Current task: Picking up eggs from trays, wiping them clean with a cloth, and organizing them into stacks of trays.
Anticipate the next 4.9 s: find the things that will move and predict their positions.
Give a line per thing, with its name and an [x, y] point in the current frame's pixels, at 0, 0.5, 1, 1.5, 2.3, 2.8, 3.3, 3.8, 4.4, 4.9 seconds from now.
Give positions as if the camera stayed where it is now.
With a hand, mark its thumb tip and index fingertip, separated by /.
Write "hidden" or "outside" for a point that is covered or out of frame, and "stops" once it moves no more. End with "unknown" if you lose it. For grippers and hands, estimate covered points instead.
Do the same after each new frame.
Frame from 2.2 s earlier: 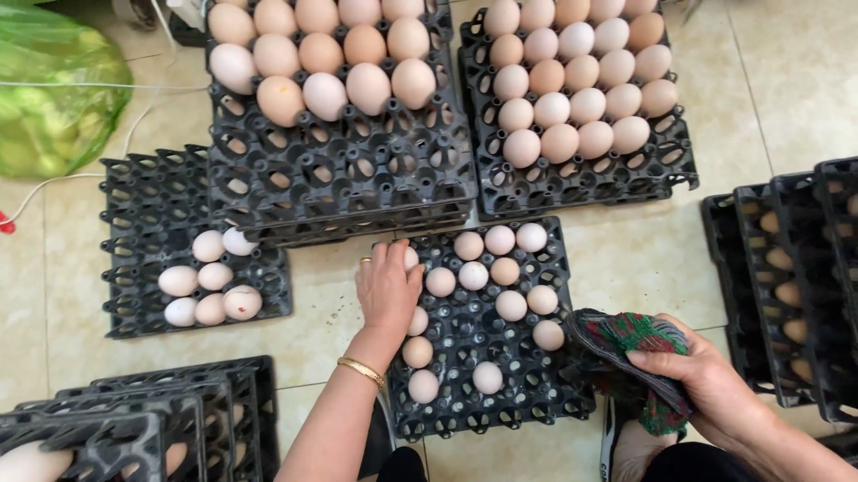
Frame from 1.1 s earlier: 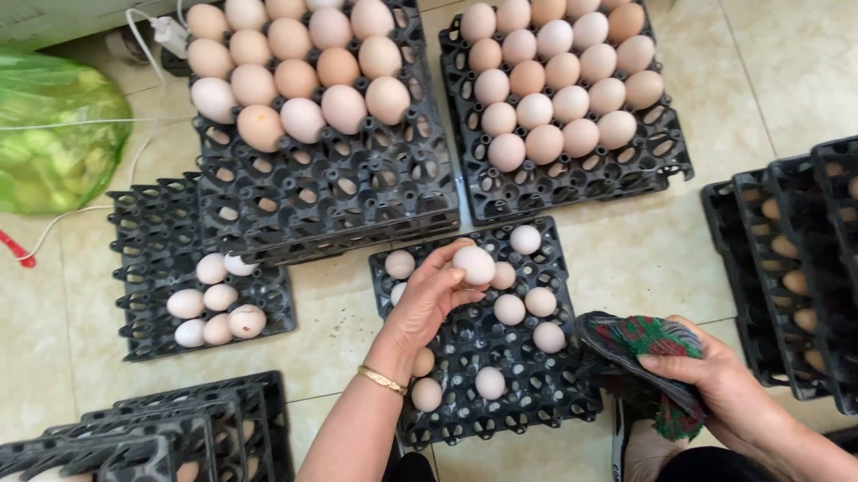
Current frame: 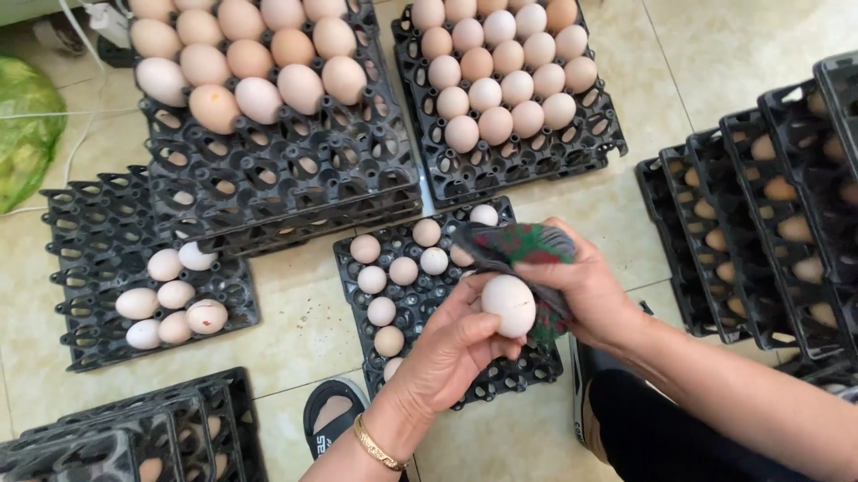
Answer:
green, red and grey cloth: [526, 261] [480, 275] [474, 292] [481, 299] [492, 263] [490, 270] [489, 273] [497, 278] [480, 288] [474, 293]
pale pink egg: [508, 305] [471, 318] hidden hidden [485, 325] [482, 324] [471, 319] [478, 320] [479, 328] [465, 330]
left hand: [493, 322]/[506, 282] [471, 336]/[469, 286] [464, 332]/[463, 302] [472, 337]/[471, 301] [479, 348]/[493, 301] [471, 330]/[496, 308] [455, 318]/[490, 308] [461, 322]/[495, 308] [460, 323]/[496, 316] [448, 316]/[494, 317]
right hand: [527, 267]/[526, 242] [498, 299]/[497, 256] [487, 320]/[486, 282] [502, 321]/[491, 275] [500, 284]/[504, 256] [500, 293]/[504, 266] [499, 303]/[503, 273] [503, 296]/[501, 263] [492, 313]/[494, 277] [487, 318]/[493, 285]

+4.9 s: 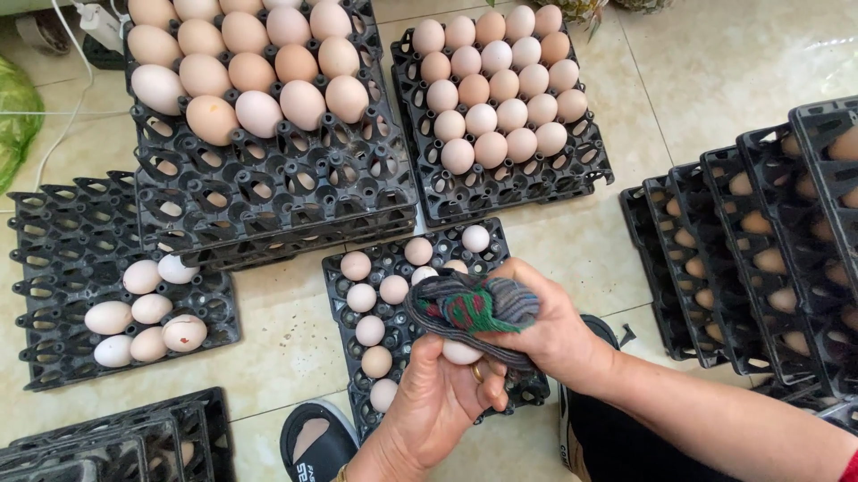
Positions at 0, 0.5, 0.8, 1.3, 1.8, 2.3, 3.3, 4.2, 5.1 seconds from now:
green, red and grey cloth: [472, 309] [469, 300] [497, 285] [509, 271] [495, 276] [492, 296] [480, 287] [476, 317] [474, 324]
pale pink egg: [463, 347] [465, 344] [471, 337] [481, 338] [492, 342] [458, 341] [471, 342] [465, 354] [469, 362]
left hand: [447, 332]/[491, 334] [443, 330]/[488, 334] [454, 336]/[496, 338] [471, 345]/[499, 316] [500, 373]/[497, 307] [439, 320]/[470, 309] [452, 323]/[478, 329] [455, 327]/[476, 343] [447, 322]/[480, 340]
right hand: [485, 335]/[491, 301] [482, 326]/[487, 297] [501, 311]/[501, 282] [511, 286]/[516, 262] [503, 292]/[505, 269] [501, 323]/[489, 271] [485, 307]/[489, 281] [485, 337]/[488, 307] [487, 343]/[490, 300]

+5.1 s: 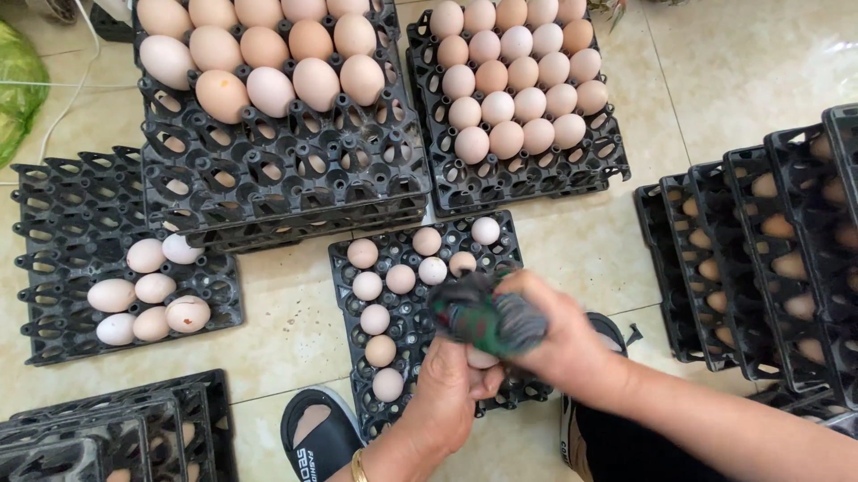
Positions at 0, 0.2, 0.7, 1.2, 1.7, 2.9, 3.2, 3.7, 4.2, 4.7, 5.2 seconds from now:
green, red and grey cloth: [488, 317] [489, 291] [546, 298] [563, 295] [567, 283] [599, 317] [595, 320] [598, 324] [595, 326] [587, 332] [590, 339]
pale pink egg: [483, 355] [493, 347] [436, 326] [326, 351] [274, 366] [399, 246] stops
left hand: [461, 313]/[493, 334] [466, 315]/[500, 323] [411, 298]/[449, 288] [291, 351]/[304, 301] [222, 382]/[248, 334] [400, 272]/[397, 255] [437, 288]/[434, 267] [359, 309]/[345, 285] [354, 352]/[351, 347] [402, 392]/[384, 376] [366, 400]/[369, 360]
right hand: [501, 337]/[505, 294] [493, 311]/[502, 283] [556, 290]/[545, 274] [566, 283]/[552, 276] [569, 265]/[559, 277] [612, 303]/[601, 290] [605, 306]/[592, 296] [608, 311]/[597, 299] [607, 315]/[595, 304] [598, 323]/[587, 310] [596, 327]/[585, 314]

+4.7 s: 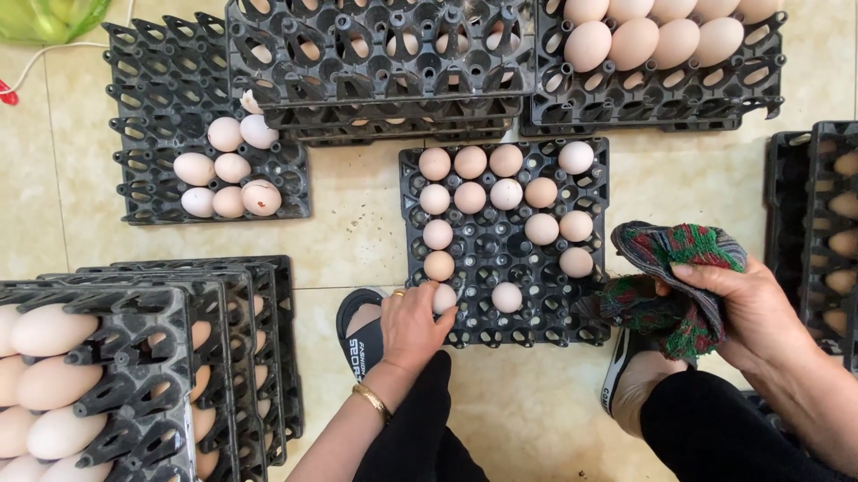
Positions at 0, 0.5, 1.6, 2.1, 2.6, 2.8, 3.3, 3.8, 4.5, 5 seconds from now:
pale pink egg: [442, 299] [432, 295] [493, 192] [548, 158] [554, 143] stops
pale pink egg: [576, 262] [576, 262] [576, 262] [576, 262] [576, 262] [576, 262] [598, 234] [597, 175] stops
pale pink egg: [507, 297] [507, 297] [507, 297] [507, 297] [507, 297] [507, 297] [507, 297] [507, 297] [528, 237] [523, 216]
left hand: [450, 307]/[434, 289] [418, 306]/[424, 270] [479, 191]/[486, 171] [535, 179]/[544, 149] [547, 196]/[557, 184] [567, 224]/[571, 220] [578, 238]/[574, 214] [550, 215]/[545, 202] [516, 251]/[526, 230] [433, 259]/[422, 253]

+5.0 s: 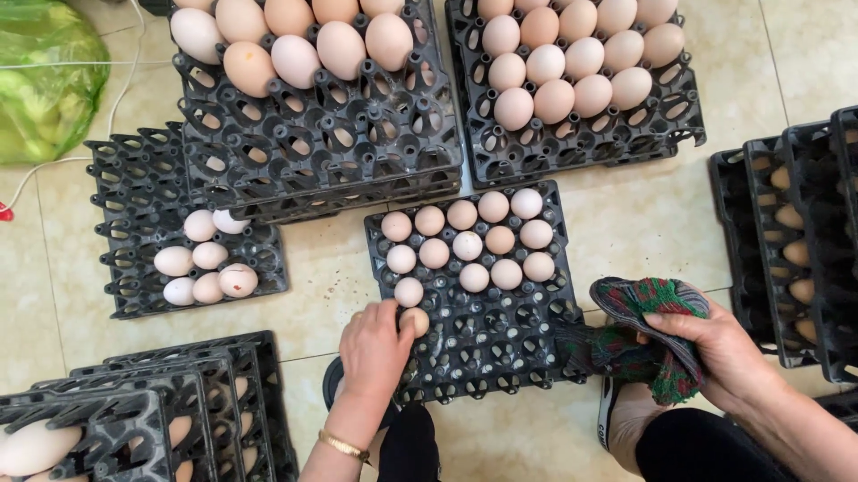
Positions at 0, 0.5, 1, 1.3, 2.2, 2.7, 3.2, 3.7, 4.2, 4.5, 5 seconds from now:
green, red and grey cloth: [643, 335] [638, 336] [640, 338] [642, 337] [630, 335] [596, 315] [548, 286] [521, 283] [528, 278] [518, 289] [533, 289]
light brown egg: [414, 321] [415, 323] [447, 283] stops
pale pink egg: [433, 253] [433, 253] [433, 253] [433, 253] [448, 276] [440, 306] [464, 320] [508, 325] [513, 322] [503, 323] [516, 331]
left hand: [409, 320]/[396, 316] [422, 335]/[407, 318] [446, 298]/[446, 278] [434, 282]/[427, 262] [444, 296]/[440, 250] [443, 329]/[432, 277] [470, 339]/[465, 292] [522, 355]/[506, 302] [532, 353]/[513, 305] [525, 348]/[509, 292] [514, 346]/[525, 311]
right hand: [658, 322]/[647, 304] [651, 324]/[642, 307] [655, 326]/[645, 308] [654, 327]/[646, 305] [638, 326]/[626, 306] [601, 307]/[589, 280] [551, 291]/[542, 257] [518, 297]/[520, 271] [530, 292]/[529, 266] [521, 312]/[523, 276] [533, 315]/[540, 277]

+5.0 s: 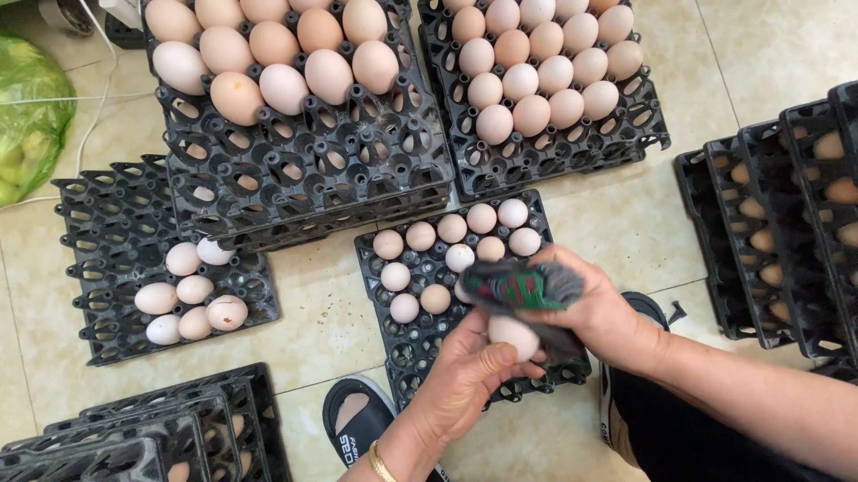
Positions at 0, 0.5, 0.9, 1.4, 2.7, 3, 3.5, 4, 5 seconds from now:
green, red and grey cloth: [523, 295] [524, 290] [525, 288] [526, 291] [519, 310] [560, 269] [558, 257] [591, 261] [627, 294]
pale pink egg: [513, 336] [523, 346] [521, 344] [516, 336] hidden [499, 314] [495, 317] [481, 313] hidden
left hand: [513, 351]/[518, 317] [517, 357]/[534, 329] [513, 353]/[532, 329] [501, 333]/[527, 317] [497, 318]/[509, 306] [477, 307]/[519, 301] [469, 303]/[521, 306] [481, 334]/[476, 291] [445, 273]/[441, 254]
right hand: [526, 319]/[529, 282] [529, 311]/[530, 281] [526, 310]/[530, 283] [531, 313]/[533, 274] [527, 337]/[523, 303] [560, 293]/[564, 258] [559, 269]/[565, 247] [596, 267]/[604, 243] [640, 280]/[629, 267]

